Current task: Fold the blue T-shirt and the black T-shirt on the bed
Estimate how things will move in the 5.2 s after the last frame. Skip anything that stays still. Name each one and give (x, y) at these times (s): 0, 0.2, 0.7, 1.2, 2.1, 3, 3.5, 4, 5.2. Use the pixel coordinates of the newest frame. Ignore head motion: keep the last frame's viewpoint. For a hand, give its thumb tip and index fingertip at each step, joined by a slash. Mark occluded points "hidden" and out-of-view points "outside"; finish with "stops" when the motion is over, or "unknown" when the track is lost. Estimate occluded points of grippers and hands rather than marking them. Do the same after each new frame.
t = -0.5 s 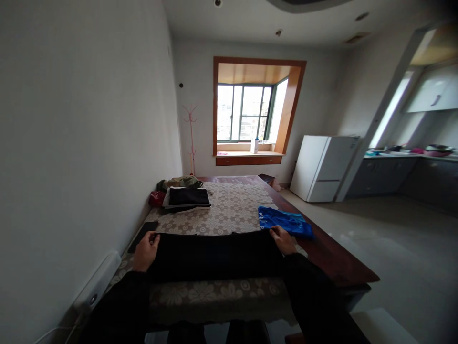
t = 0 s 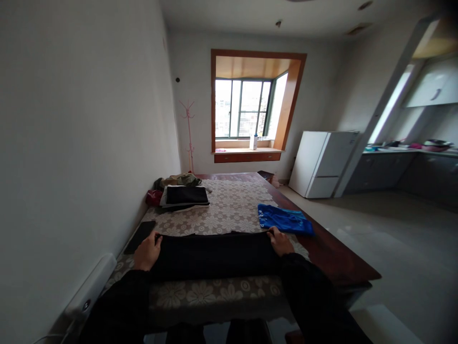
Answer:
left hand: (160, 239)/(159, 236) (184, 251)/(182, 238) (215, 260)/(216, 245) (214, 260)/(217, 243) (214, 258)/(217, 242) (214, 258)/(215, 242) (214, 253)/(216, 241) (215, 253)/(217, 240) (176, 252)/(170, 240)
right hand: (271, 235)/(269, 233) (254, 246)/(251, 233) (220, 258)/(218, 243) (219, 258)/(217, 241) (219, 257)/(216, 241) (218, 256)/(216, 242) (220, 253)/(217, 240) (219, 252)/(215, 239) (266, 248)/(263, 236)

